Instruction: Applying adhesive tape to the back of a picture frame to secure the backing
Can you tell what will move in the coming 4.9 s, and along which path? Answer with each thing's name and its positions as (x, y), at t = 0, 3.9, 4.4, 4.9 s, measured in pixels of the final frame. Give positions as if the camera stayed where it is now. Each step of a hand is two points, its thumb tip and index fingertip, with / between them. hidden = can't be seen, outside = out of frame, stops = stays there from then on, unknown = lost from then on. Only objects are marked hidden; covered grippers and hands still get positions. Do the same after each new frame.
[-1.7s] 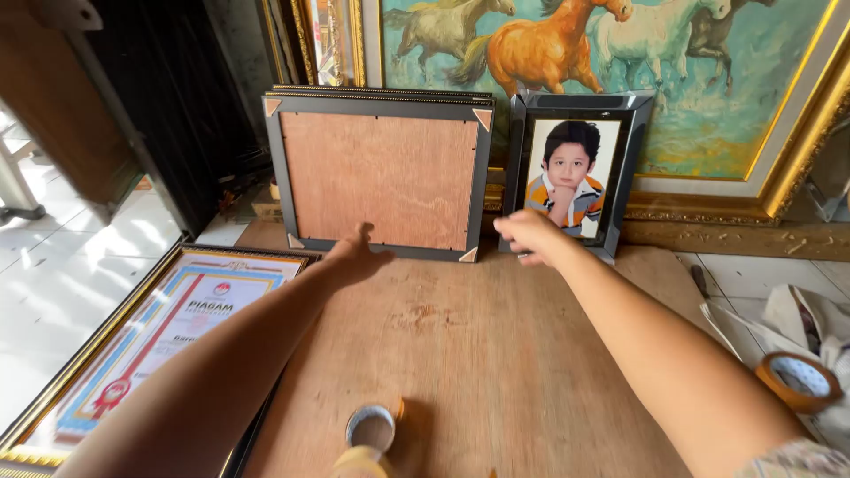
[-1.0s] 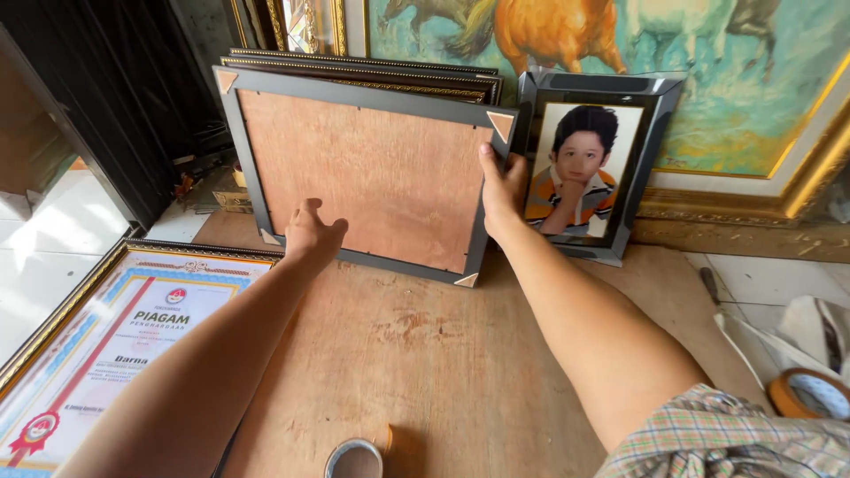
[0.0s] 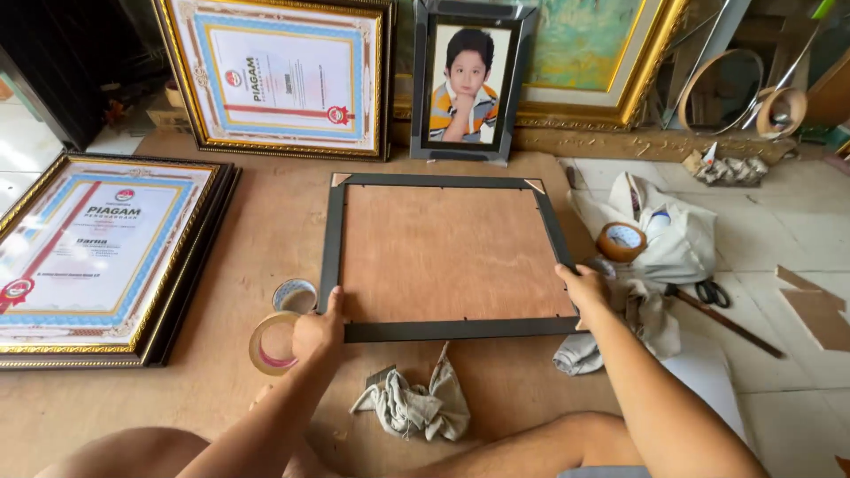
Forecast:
black picture frame with plywood backing: (449, 255) (409, 259) stops
right hand: (547, 265)/(562, 271) (273, 416)/(292, 425) (271, 414)/(286, 427) (474, 364)/(480, 376)

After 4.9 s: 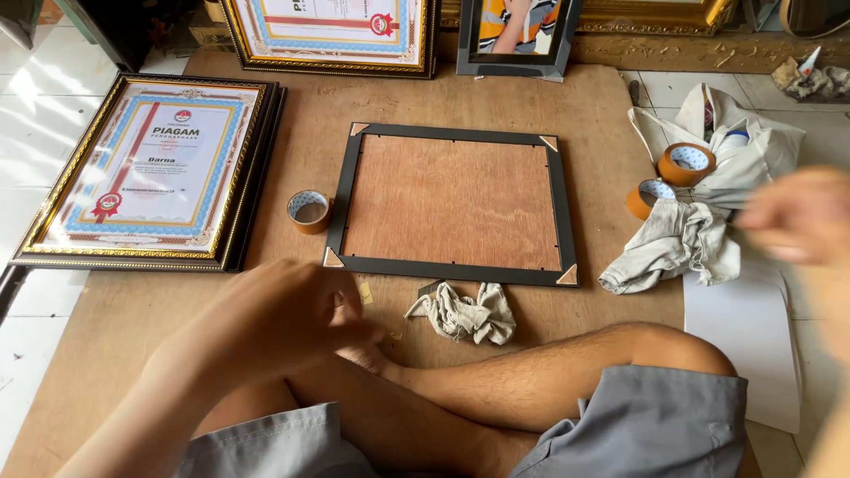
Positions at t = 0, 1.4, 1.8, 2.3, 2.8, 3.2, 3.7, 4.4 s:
left hand: (360, 329)/(336, 325) (379, 237)/(333, 217) (381, 236)/(339, 215) (384, 242)/(340, 215) stops
right hand: (515, 261)/(521, 273) (524, 254)/(523, 220) (523, 248)/(525, 217) (518, 249)/(524, 218) (517, 249)/(523, 219) (517, 249)/(524, 218) (514, 249)/(524, 218) (510, 229)/(522, 216)

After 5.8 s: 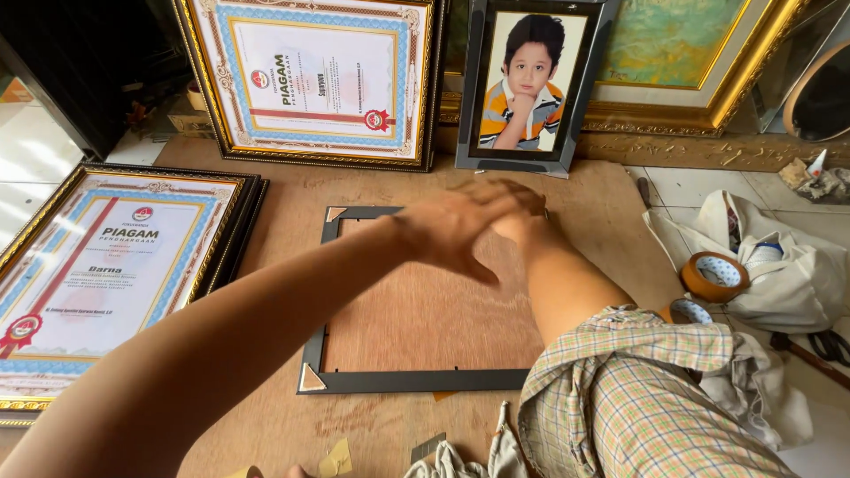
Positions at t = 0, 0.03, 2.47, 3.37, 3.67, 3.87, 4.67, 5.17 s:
brown tape roll: (282, 338) (282, 338) (282, 338) (282, 338) (282, 338) (282, 338) (275, 318) (302, 310)
right hand: (478, 209)/(489, 219) (477, 207)/(487, 217) (492, 183)/(507, 200) (489, 313)/(487, 288) (525, 357)/(532, 328) (528, 380)/(539, 345) (521, 373)/(534, 347) (506, 378)/(509, 356)

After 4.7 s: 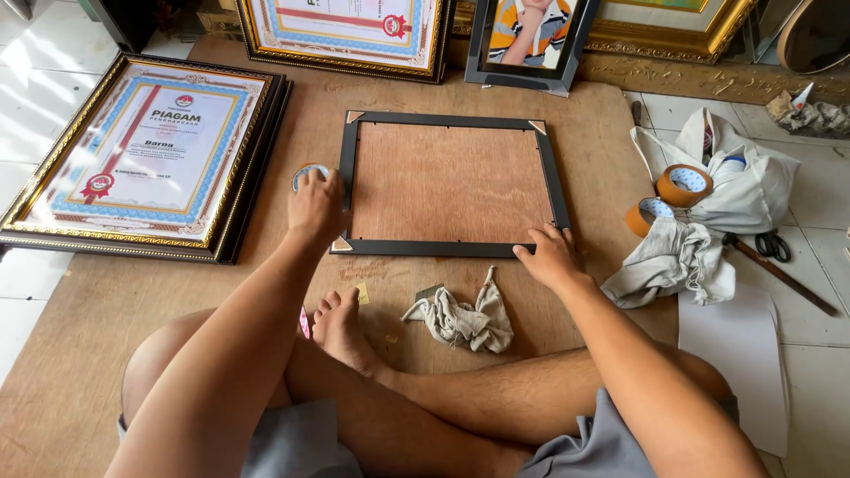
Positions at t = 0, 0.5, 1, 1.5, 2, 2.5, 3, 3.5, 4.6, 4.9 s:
brown tape roll: (311, 181) (333, 176) (355, 171) (459, 243) (460, 246) (459, 237) (455, 226) (453, 224) (457, 234) (456, 238)
left hand: (350, 220)/(333, 189) (338, 207)/(324, 172) (357, 195)/(357, 192) (436, 259)/(438, 261) (437, 260)/(442, 259) (442, 257)/(441, 251) (442, 251)/(439, 248) (447, 249)/(441, 250) (463, 255)/(451, 236) (450, 259)/(451, 234)
right hand: (513, 248)/(526, 232) (501, 243)/(505, 230) (500, 237)/(502, 225) (462, 244)/(477, 202) (478, 226)/(473, 211) (478, 233)/(466, 215) (469, 234)/(471, 202) (477, 234)/(485, 211) (466, 232)/(466, 235) (465, 242)/(469, 238)

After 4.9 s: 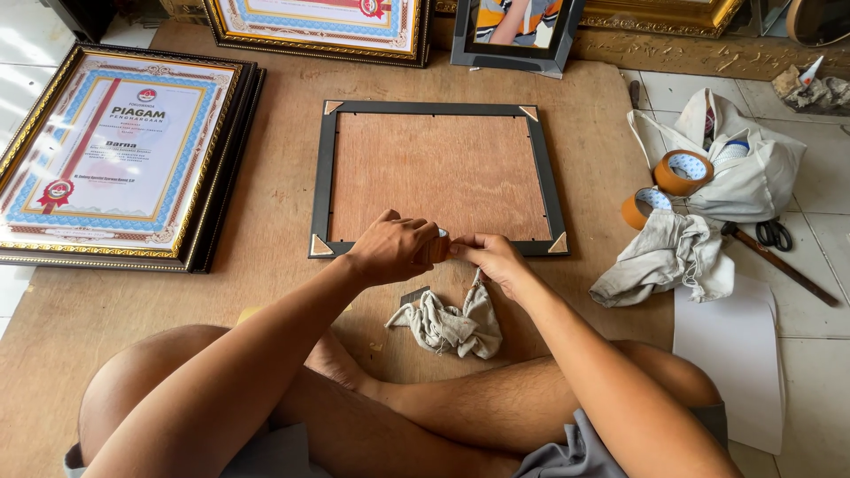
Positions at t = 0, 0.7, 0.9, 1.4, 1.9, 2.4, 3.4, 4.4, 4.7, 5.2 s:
brown tape roll: (437, 244) (372, 226) (300, 217) (308, 223) (321, 231) stops
small off-white rag: (450, 324) (450, 324) (450, 324) (450, 324) (450, 324) (450, 324) (450, 324) (450, 324) (453, 322) (526, 286)
left hand: (430, 268)/(431, 241) (358, 233)/(378, 200) (292, 223)/(302, 192) (340, 229)/(326, 199) (354, 226)/(342, 218) (351, 225)/(339, 218) (356, 225)/(316, 197) (359, 235)/(317, 216) stops
right hand: (447, 248)/(451, 243) (513, 218)/(520, 217) (575, 209)/(581, 208) (567, 227)/(577, 221) (558, 227)/(563, 228) (554, 231)/(559, 229) (549, 224)/(559, 231) (472, 280)/(501, 296) (483, 295)/(495, 294) (567, 228)/(570, 223)

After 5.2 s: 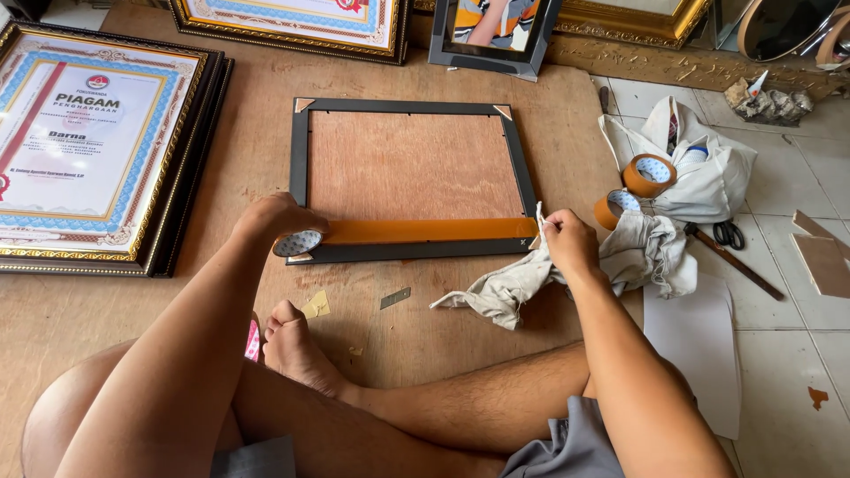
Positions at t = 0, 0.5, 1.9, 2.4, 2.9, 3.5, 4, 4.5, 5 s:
brown tape roll: (299, 238) (298, 239) (301, 240) (323, 196) (358, 152) (316, 180) (291, 211) (293, 235) (317, 239)
small off-white rag: (506, 287) (501, 293) (493, 299) (503, 295) (506, 292) (503, 298) stops
left hand: (337, 242)/(294, 220) (334, 242)/(293, 217) (340, 236)/(291, 213) (355, 184)/(338, 188) (383, 131)/(355, 154) (356, 169)/(330, 175) (328, 201)/(306, 202) (328, 227)/(297, 215) (342, 233)/(306, 209)
right hand: (545, 229)/(547, 224) (530, 243)/(529, 236) (508, 253)/(503, 233) (526, 232)/(538, 226) (533, 227)/(543, 221) (522, 227)/(539, 226) stops

